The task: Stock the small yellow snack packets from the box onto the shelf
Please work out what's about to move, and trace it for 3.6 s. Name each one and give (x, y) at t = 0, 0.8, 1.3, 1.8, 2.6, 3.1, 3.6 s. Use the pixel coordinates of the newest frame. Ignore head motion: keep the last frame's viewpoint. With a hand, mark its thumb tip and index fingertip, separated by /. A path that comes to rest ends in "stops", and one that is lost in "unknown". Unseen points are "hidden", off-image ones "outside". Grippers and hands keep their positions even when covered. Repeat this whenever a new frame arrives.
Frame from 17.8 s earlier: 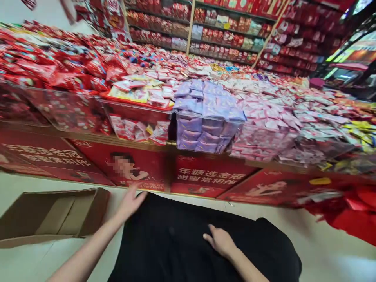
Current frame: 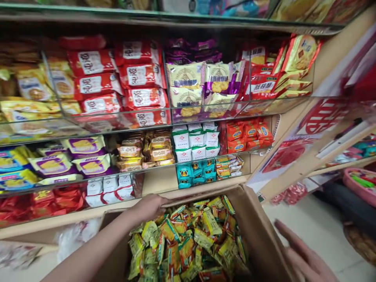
cardboard box of yellow snack packets: (185, 243) (157, 246) (150, 268) (148, 253) stops
small yellow-orange snack packet: hidden hidden hidden hidden (169, 240) (168, 236) (167, 231)
left hand: (165, 210)/(173, 204) (147, 208)/(157, 198) (149, 214)/(157, 201) (153, 256)/(160, 236) (168, 240)/(170, 235) unknown
right hand: (278, 245)/(275, 225) (234, 234)/(236, 221) (233, 235)/(236, 222) (197, 229)/(198, 224) (181, 239)/(174, 241) unknown

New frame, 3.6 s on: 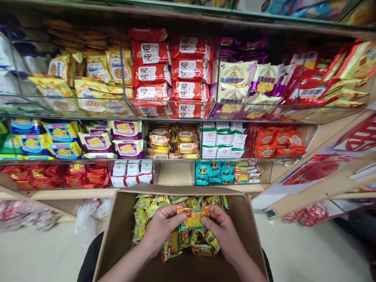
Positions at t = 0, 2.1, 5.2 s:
cardboard box of yellow snack packets: (181, 241) (152, 226) (138, 212)
left hand: (188, 215)/(190, 211) (134, 187)/(136, 190) (135, 186)/(138, 191)
right hand: (202, 217)/(203, 212) (175, 176)/(176, 175) unknown

